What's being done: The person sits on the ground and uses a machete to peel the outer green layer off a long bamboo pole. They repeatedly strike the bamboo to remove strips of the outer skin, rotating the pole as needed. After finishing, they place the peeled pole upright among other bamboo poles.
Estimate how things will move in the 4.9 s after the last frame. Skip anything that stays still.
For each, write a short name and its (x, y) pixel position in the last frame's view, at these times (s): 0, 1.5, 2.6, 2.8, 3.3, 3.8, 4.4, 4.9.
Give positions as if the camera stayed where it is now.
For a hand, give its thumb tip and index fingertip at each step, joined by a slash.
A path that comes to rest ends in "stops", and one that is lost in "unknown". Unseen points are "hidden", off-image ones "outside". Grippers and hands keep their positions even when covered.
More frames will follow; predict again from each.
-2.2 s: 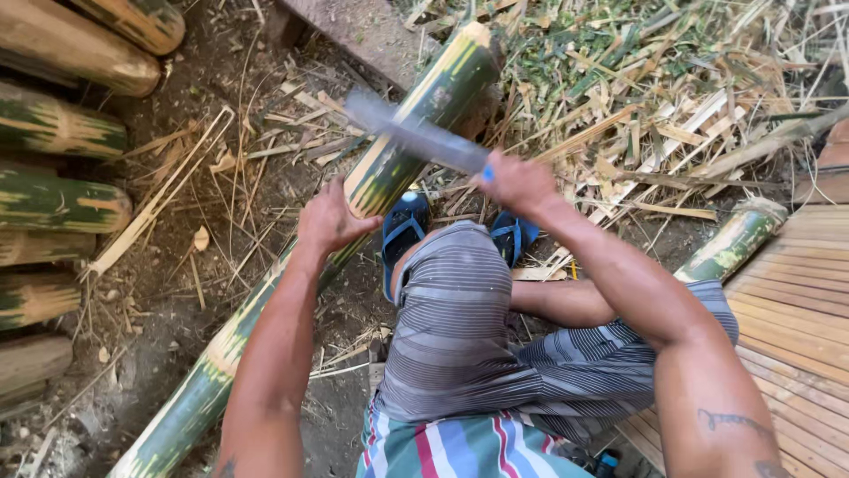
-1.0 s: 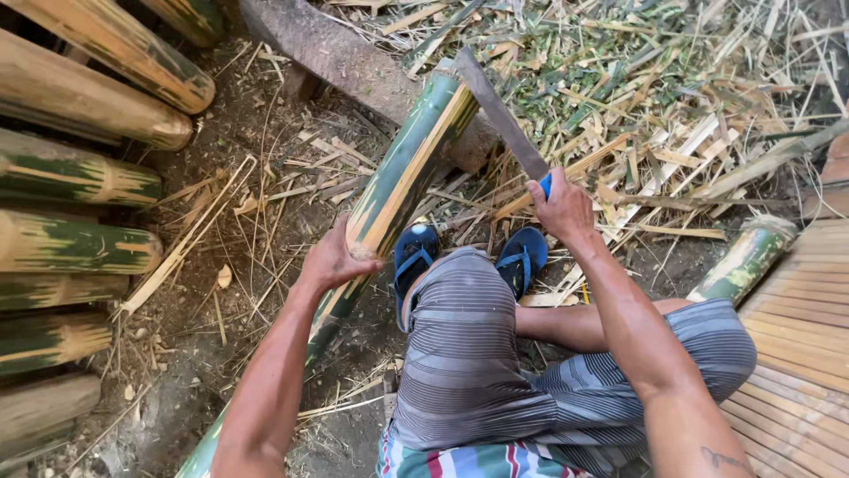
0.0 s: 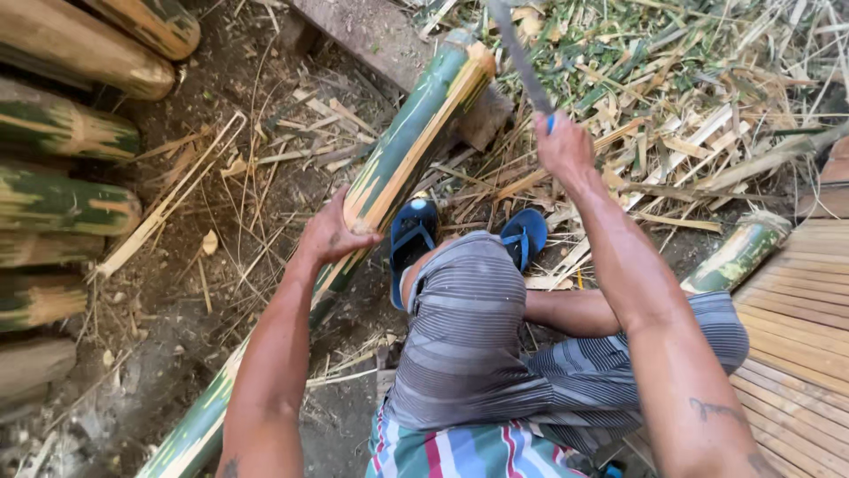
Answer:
long green bamboo pole: (332, 281) (290, 308) (299, 300) (301, 304) (312, 302) (312, 294) (343, 268) (330, 281)
machete with blue handle: (525, 73) (441, 160) (489, 101) (482, 121) (439, 188) (554, 67) (472, 127) (434, 183)
left hand: (378, 246)/(340, 186) (389, 251)/(348, 196) (392, 253)/(350, 199) (391, 255)/(351, 202) (395, 250)/(356, 201) (399, 246)/(360, 199) (373, 248)/(349, 205) (372, 251)/(345, 200)
right hand: (538, 113)/(548, 132) (486, 194)/(513, 185) (514, 159)/(541, 162) (516, 163)/(541, 170) (488, 206)/(515, 191) (559, 121)/(577, 137) (508, 182)/(531, 164) (482, 194)/(505, 179)

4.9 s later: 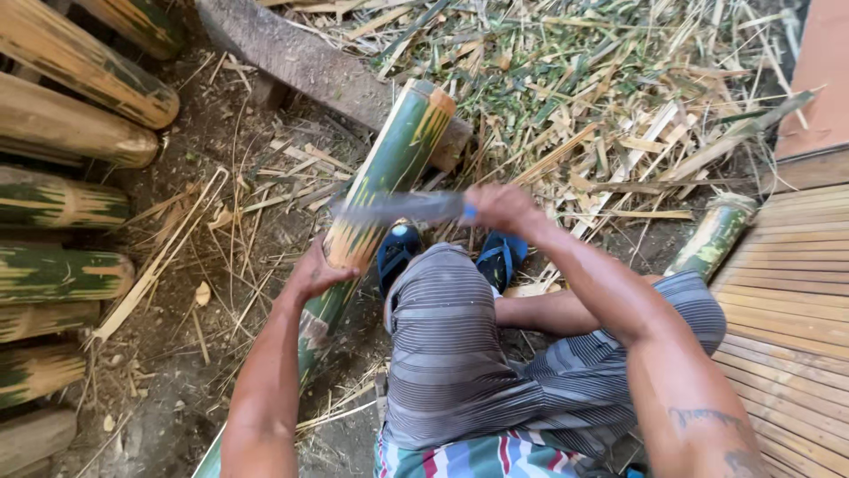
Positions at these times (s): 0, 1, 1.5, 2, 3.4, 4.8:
long green bamboo pole: (322, 312) (334, 314) (286, 332) (286, 336) (339, 299) (324, 306)
machete with blue handle: (414, 207) (459, 131) (466, 118) (424, 202) (466, 162) (401, 197)
left hand: (361, 278)/(331, 232) (363, 275)/(328, 235) (373, 281)/(328, 234) (375, 281)/(328, 236) (365, 272)/(351, 234) (363, 268)/(329, 226)
right hand: (460, 214)/(481, 197) (495, 177)/(520, 175) (496, 167)/(515, 175) (480, 203)/(503, 203) (498, 217)/(519, 191) (457, 213)/(478, 199)

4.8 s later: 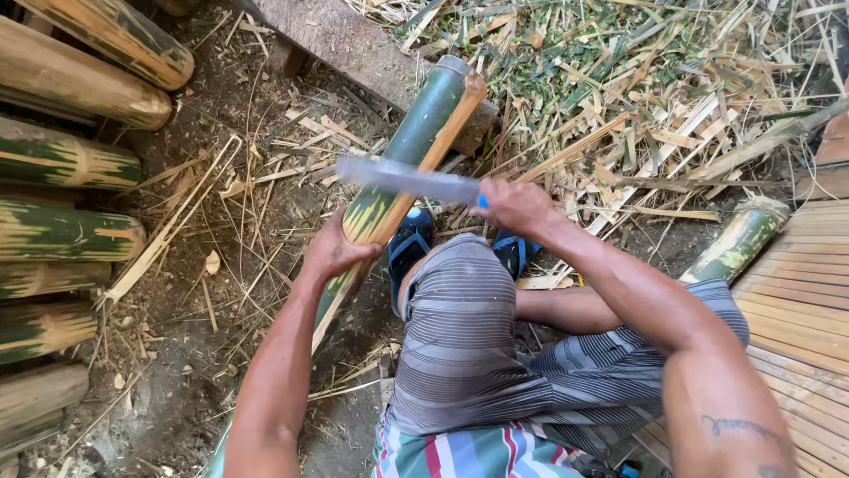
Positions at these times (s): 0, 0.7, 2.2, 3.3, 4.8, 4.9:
long green bamboo pole: (337, 292) (342, 294) (309, 313) (326, 292) (333, 306) (333, 306)
machete with blue handle: (419, 183) (465, 144) (449, 176) (461, 133) (456, 104) (433, 131)
left hand: (378, 255)/(344, 210) (382, 252)/(349, 207) (394, 262)/(346, 218) (362, 257)/(328, 226) (375, 257)/(325, 213) (376, 258)/(326, 215)
right hand: (478, 202)/(500, 188) (515, 174)/(538, 168) (512, 177)/(532, 172) (496, 179)/(521, 171) (500, 150)/(520, 142) (488, 172)/(505, 167)

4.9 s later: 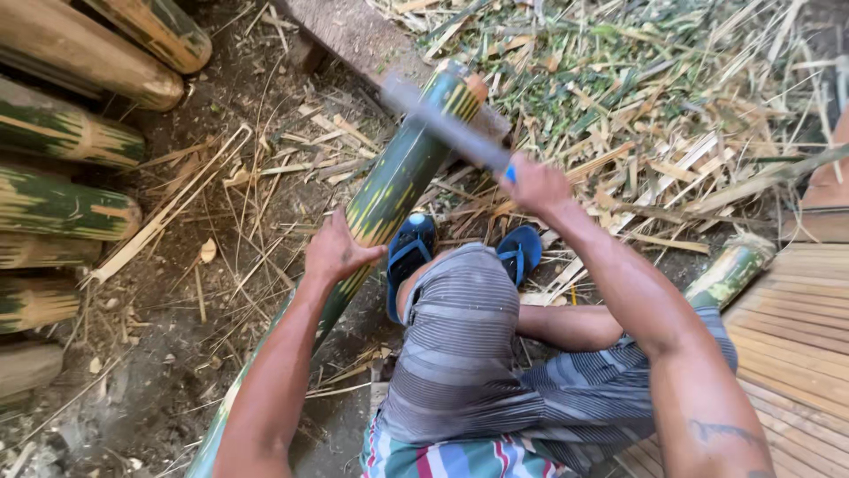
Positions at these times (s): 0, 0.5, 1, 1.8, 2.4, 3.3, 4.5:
long green bamboo pole: (340, 295) (343, 297) (296, 303) (306, 308) (308, 305) (314, 309) (331, 311)
machete with blue handle: (454, 131) (540, 86) (481, 105) (512, 96) (476, 139) (490, 104) (504, 102)
left hand: (387, 251)/(341, 204) (389, 248)/(345, 210) (394, 253)/(346, 210) (399, 256)/(351, 214) (399, 261)/(351, 214) (403, 259)/(350, 216) (412, 258)/(361, 217)
right hand: (504, 176)/(521, 174) (544, 141)/(560, 147) (513, 167)/(529, 161) (529, 156)/(548, 160) (526, 178)/(540, 171) (529, 154)/(545, 155) (537, 149)/(554, 156)

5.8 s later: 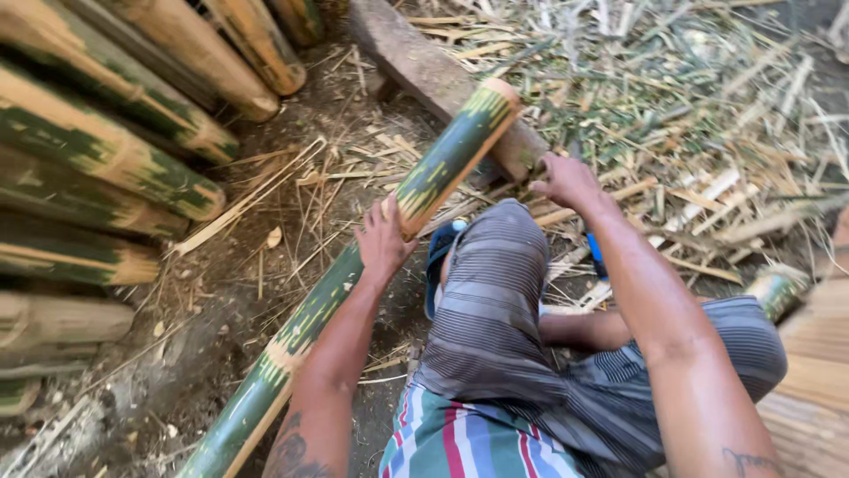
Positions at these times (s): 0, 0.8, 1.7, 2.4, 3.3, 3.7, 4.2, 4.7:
long green bamboo pole: (325, 295) (302, 279) (240, 247) (136, 138) hidden hidden hidden hidden
left hand: (417, 243)/(389, 193) (276, 337)/(290, 339) (156, 339)/(158, 304) (399, 204)/(259, 161) outside unknown
right hand: (533, 188)/(545, 168) (400, 187)/(346, 154) (399, 155)/(361, 99) (223, 278)/outside unknown

